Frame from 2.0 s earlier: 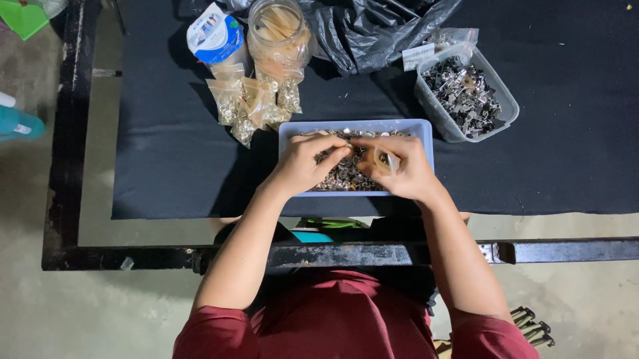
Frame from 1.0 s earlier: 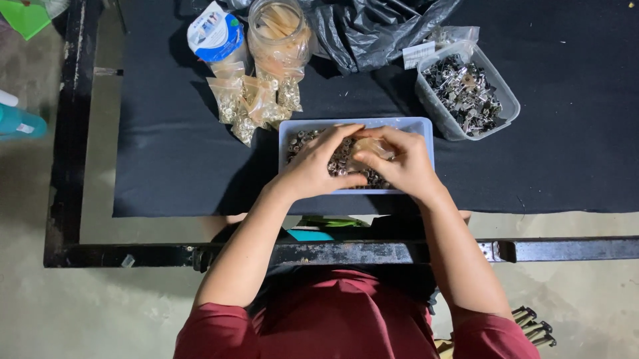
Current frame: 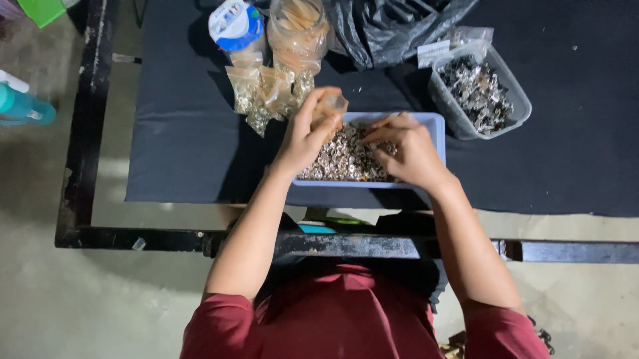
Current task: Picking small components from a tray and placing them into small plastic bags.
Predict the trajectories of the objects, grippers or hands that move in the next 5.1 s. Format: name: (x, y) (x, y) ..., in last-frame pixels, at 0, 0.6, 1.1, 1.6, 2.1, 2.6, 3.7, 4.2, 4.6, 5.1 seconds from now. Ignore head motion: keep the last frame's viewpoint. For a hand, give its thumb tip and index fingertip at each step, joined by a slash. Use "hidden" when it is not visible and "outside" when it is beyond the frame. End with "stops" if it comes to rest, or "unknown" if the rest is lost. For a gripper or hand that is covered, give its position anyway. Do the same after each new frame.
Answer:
small clear amber-tinted plastic bag: (330, 108) (325, 109) (333, 110) (335, 115) (339, 120) (346, 136) (334, 118) (336, 117) (327, 110) (320, 107)
left hand: (340, 112)/(343, 88) (334, 110)/(337, 91) (344, 118)/(345, 98) (348, 120)/(349, 102) (353, 126)/(355, 108) (360, 151)/(366, 124) (349, 119)/(345, 113) (349, 119)/(346, 114) (342, 110)/(339, 100) (334, 105)/(336, 98)
right hand: (373, 152)/(366, 144) (333, 157)/(326, 148) (369, 153)/(364, 143) (368, 157)/(365, 147) (366, 153)/(366, 146) (367, 150)/(370, 150) (365, 122)/(365, 115) (345, 168)/(341, 159) (362, 150)/(362, 137) (364, 153)/(361, 147)

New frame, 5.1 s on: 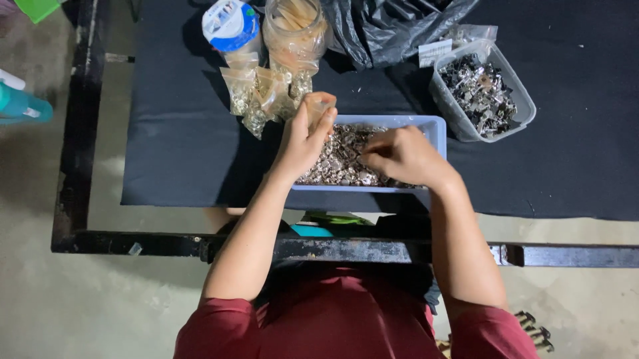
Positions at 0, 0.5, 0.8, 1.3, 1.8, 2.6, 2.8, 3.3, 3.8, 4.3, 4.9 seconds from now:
small clear amber-tinted plastic bag: (318, 112) (325, 116) (329, 119) (332, 120) (335, 122) (328, 119) (330, 119) (334, 123) (338, 128) (335, 129) (342, 134)
left hand: (333, 111)/(334, 102) (340, 117)/(341, 109) (343, 118)/(343, 110) (348, 119)/(353, 106) (351, 124)/(356, 110) (345, 120)/(347, 108) (348, 121)/(348, 109) (351, 126)/(352, 112) (352, 135)/(353, 119) (354, 137)/(352, 118) (352, 155)/(353, 126)
right hand: (363, 160)/(360, 153) (354, 143)/(357, 129) (351, 153)/(344, 138) (363, 146)/(357, 134) (358, 149)/(354, 132) (358, 153)/(357, 145) (360, 151)/(362, 145) (363, 137)/(357, 130) (369, 129)/(362, 119) (370, 130)/(365, 122) (364, 127)/(366, 121)

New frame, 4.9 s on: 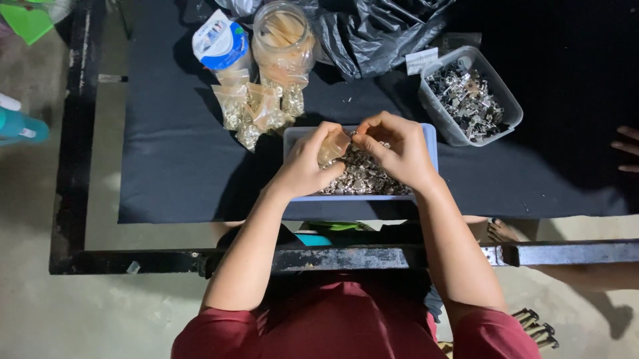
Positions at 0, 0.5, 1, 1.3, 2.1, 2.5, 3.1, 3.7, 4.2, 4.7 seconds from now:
small clear amber-tinted plastic bag: (333, 146) (334, 153) (339, 148) (386, 131) (434, 126) (422, 134) (389, 146) (378, 148) (377, 147) (372, 160)
left hand: (345, 165)/(344, 137) (345, 163)/(350, 143) (352, 168)/(344, 126) (354, 158)/(348, 129) (418, 190)/(397, 176) (401, 176)/(387, 173) (359, 153)/(363, 151) (359, 156)/(365, 152) (357, 148)/(362, 148) (360, 153)/(363, 151)
right hand: (355, 138)/(356, 132) (345, 149)/(347, 148) (340, 168)/(341, 144) (389, 137)/(378, 141) (431, 128)/(420, 128) (420, 141)/(411, 139) (385, 154)/(392, 165) (372, 160)/(378, 159) (377, 163)/(378, 155) (368, 172)/(363, 149)

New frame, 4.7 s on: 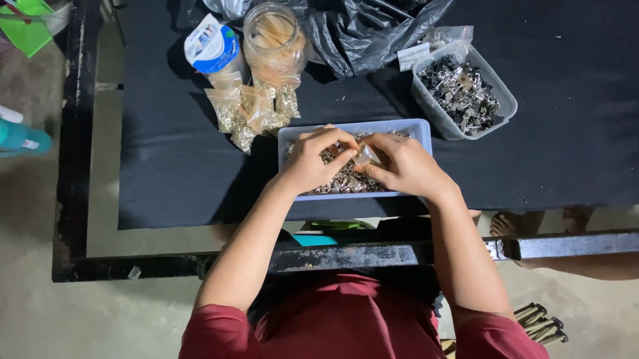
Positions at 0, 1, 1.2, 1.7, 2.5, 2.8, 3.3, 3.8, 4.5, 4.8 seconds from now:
small clear amber-tinted plastic bag: (366, 157) (437, 140) (445, 133) (442, 137) (404, 139) (375, 147) (379, 151) (374, 152) (334, 123) (340, 127)
left hand: (354, 150)/(357, 148) (351, 142)/(356, 148) (378, 155)/(385, 156) (394, 160)/(404, 143) (376, 164)/(381, 156) (350, 138)/(353, 134) (362, 150)/(370, 146) (372, 177)/(373, 146) (345, 136)/(330, 147) (349, 140)/(337, 147)
right hand: (363, 168)/(358, 146) (441, 139)/(430, 130) (448, 129)/(436, 128) (443, 131)/(432, 132) (409, 134)/(399, 147) (372, 158)/(376, 147) (363, 160)/(373, 153) (371, 159)/(377, 143) (389, 155)/(391, 137) (386, 159)/(383, 137)

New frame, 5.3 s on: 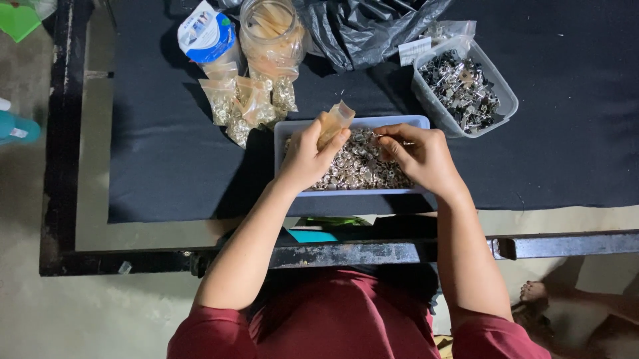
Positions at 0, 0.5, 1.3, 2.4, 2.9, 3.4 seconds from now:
small clear amber-tinted plastic bag: (335, 123) (341, 129) (348, 137) stops
left hand: (345, 136)/(334, 137) (349, 141)/(338, 138) (353, 148)/(347, 140) stops
right hand: (382, 141)/(374, 134) (380, 151)/(379, 139) (382, 135)/(376, 129) (373, 149)/(375, 137) (377, 150)/(386, 144) (377, 151)/(374, 141)

